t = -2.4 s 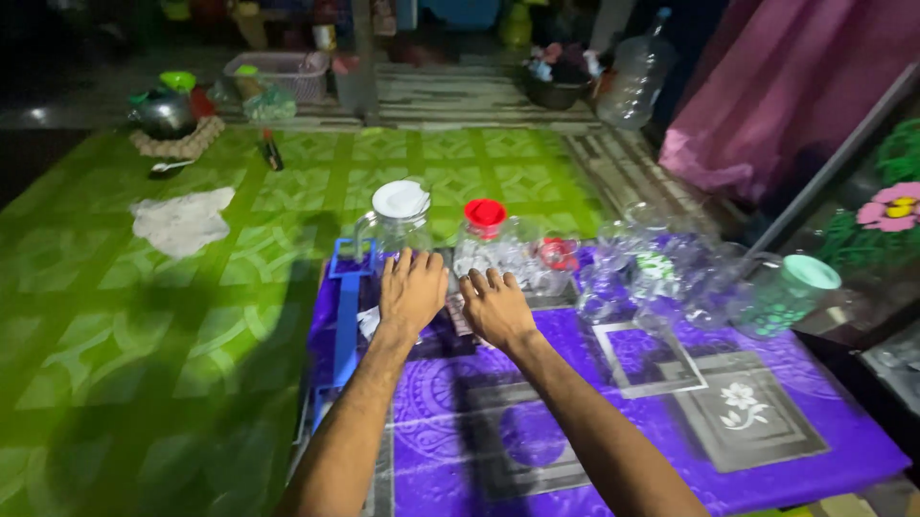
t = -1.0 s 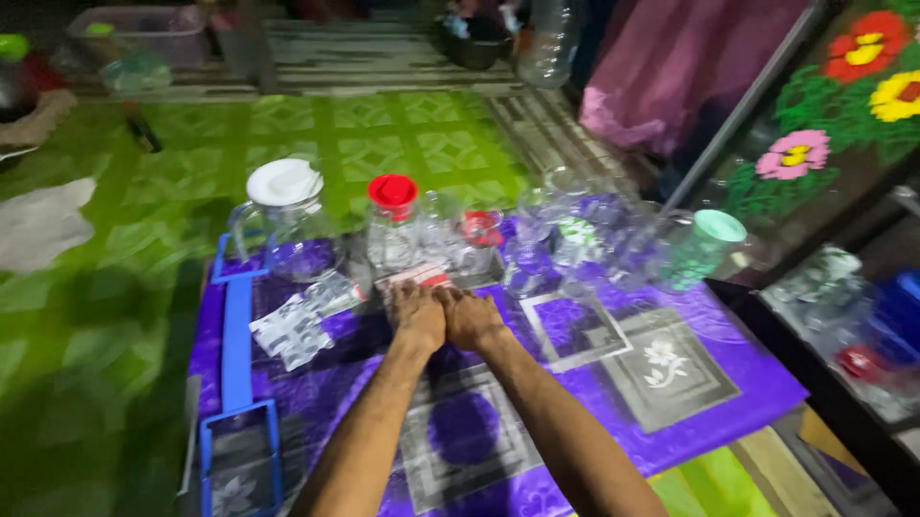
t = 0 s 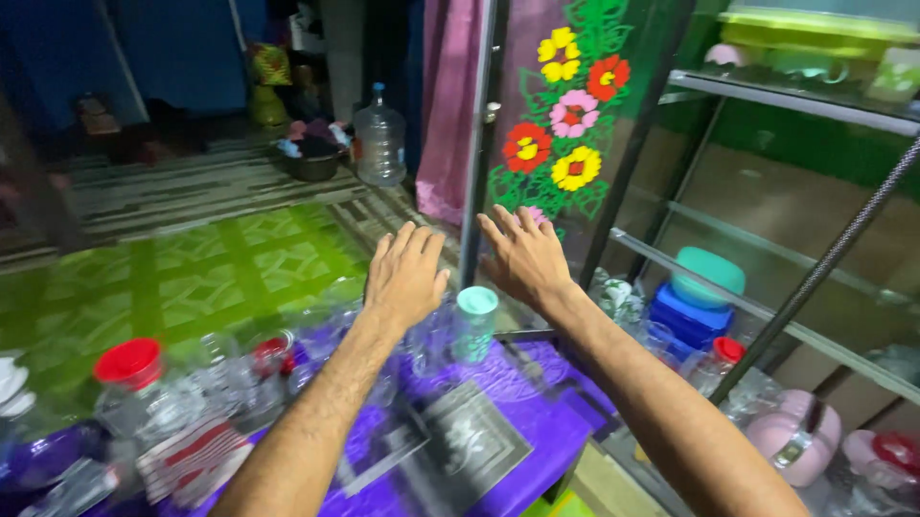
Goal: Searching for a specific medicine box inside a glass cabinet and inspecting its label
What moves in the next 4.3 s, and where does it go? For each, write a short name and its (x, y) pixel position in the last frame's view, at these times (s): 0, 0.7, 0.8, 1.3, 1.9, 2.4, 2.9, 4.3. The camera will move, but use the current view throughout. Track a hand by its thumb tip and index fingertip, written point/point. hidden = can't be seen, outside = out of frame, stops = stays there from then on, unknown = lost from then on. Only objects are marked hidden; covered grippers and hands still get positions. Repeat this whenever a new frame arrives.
left hand: (447, 275)/(441, 236) (653, 190)/(657, 152) (689, 183)/(695, 144) (912, 147)/outside outside outside outside outside
right hand: (485, 259)/(481, 216) (698, 172)/(709, 124) (738, 166)/(752, 111) outside outside outside outside outside

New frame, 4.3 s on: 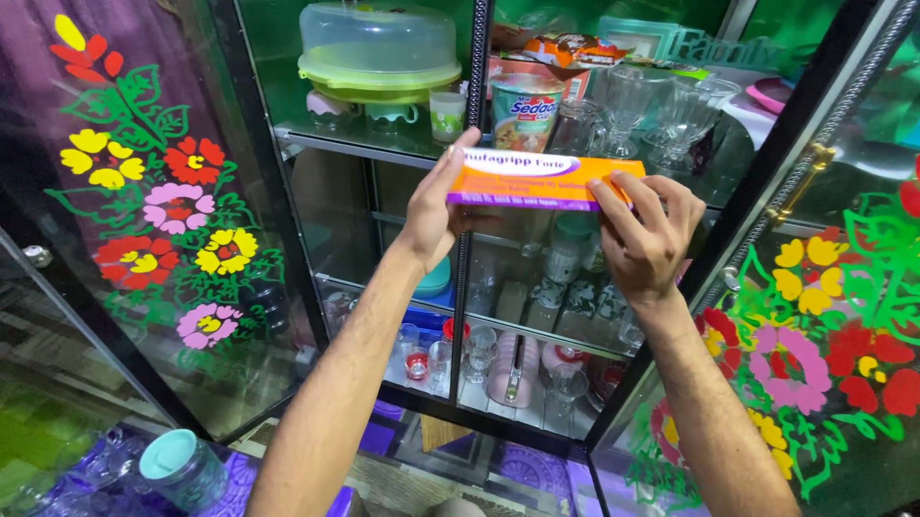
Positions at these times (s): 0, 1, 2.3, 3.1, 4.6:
orange Hufagripp Forte medicine box: (545, 181) (504, 194) (478, 212) (474, 214) (425, 248)
left hand: (457, 152)/(476, 134) (440, 195)/(424, 173) (411, 208)/(395, 204) (409, 204)/(390, 204) (418, 206)/(462, 222)
right hand: (610, 195)/(597, 184) (579, 206)/(598, 185) (561, 221)/(560, 212) (550, 229)/(551, 220) (461, 282)/(469, 246)

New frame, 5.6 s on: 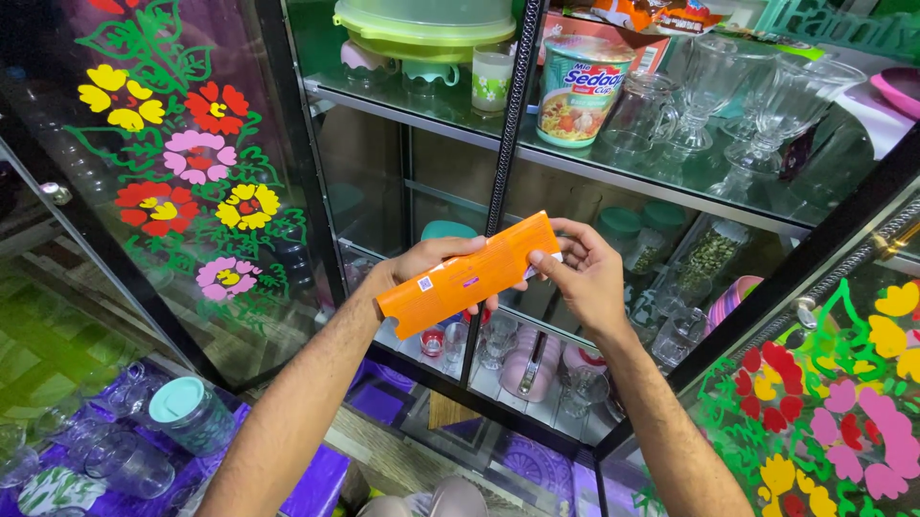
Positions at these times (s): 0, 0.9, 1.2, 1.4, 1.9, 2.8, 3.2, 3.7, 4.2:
orange Hufagripp Forte medicine box: (469, 274) (501, 250) (495, 246) (504, 242) (524, 227) (628, 251) (688, 285) (751, 316) (788, 366)
left hand: (493, 234)/(521, 272) (506, 254)/(493, 241) (481, 242)/(474, 234) (463, 231)/(459, 222) (489, 230)/(484, 219) (556, 250)/(548, 234) (620, 284)/(609, 265) (672, 309)/(658, 285) (687, 350)/(670, 315)
right hand: (528, 255)/(547, 220) (512, 243)/(517, 238) (511, 238)/(512, 226) (519, 231)/(517, 216) (535, 261)/(541, 196) (629, 281)/(645, 217) (699, 325)/(746, 258) (762, 354)/(838, 289) (814, 419)/outside

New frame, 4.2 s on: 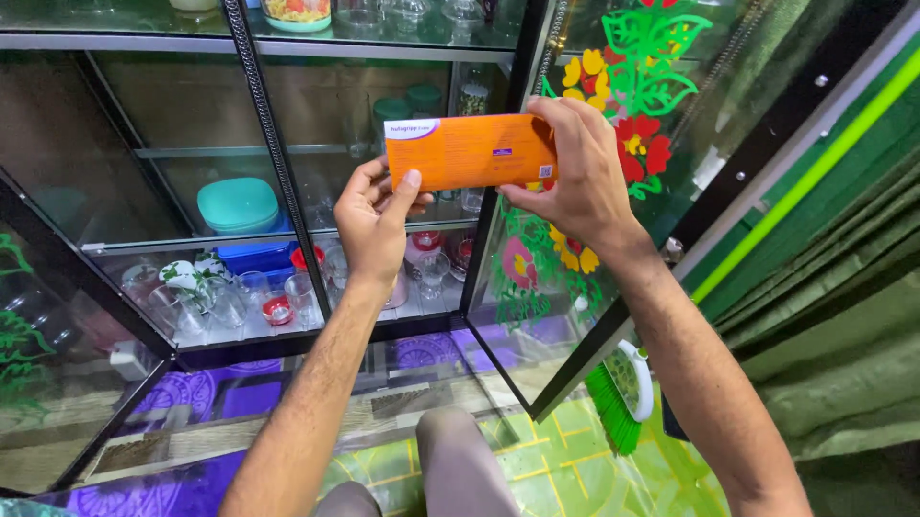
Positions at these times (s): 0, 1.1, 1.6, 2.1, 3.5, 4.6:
orange Hufagripp Forte medicine box: (477, 152) (612, 228) (719, 261) (792, 308) (618, 270) (406, 242)
left hand: (416, 173)/(399, 155) (528, 230)/(512, 207) (616, 254)/(600, 225) (670, 297)/(660, 267) (522, 273)/(510, 250) (316, 268)/(310, 245)
right hand: (507, 183)/(531, 106) (636, 260)/(720, 217) (735, 295)/(854, 268) (810, 338)/outside (644, 299)/(709, 263) (435, 261)/(468, 216)

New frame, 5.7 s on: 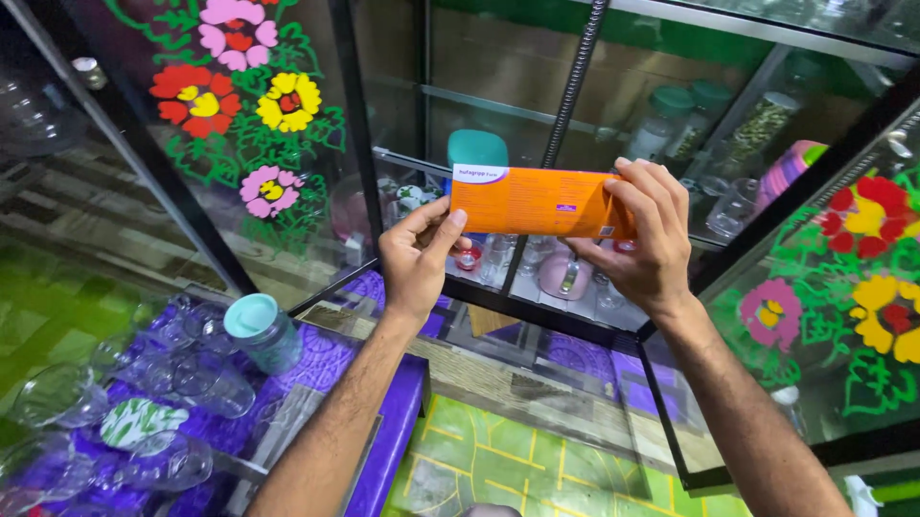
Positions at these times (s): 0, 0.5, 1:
orange Hufagripp Forte medicine box: (540, 203) (465, 209) (389, 219)
left hand: (461, 214)/(458, 199) (378, 228)/(378, 213) (298, 249)/(304, 227)
right hand: (564, 224)/(605, 180) (488, 232)/(522, 182) (424, 248)/(448, 187)

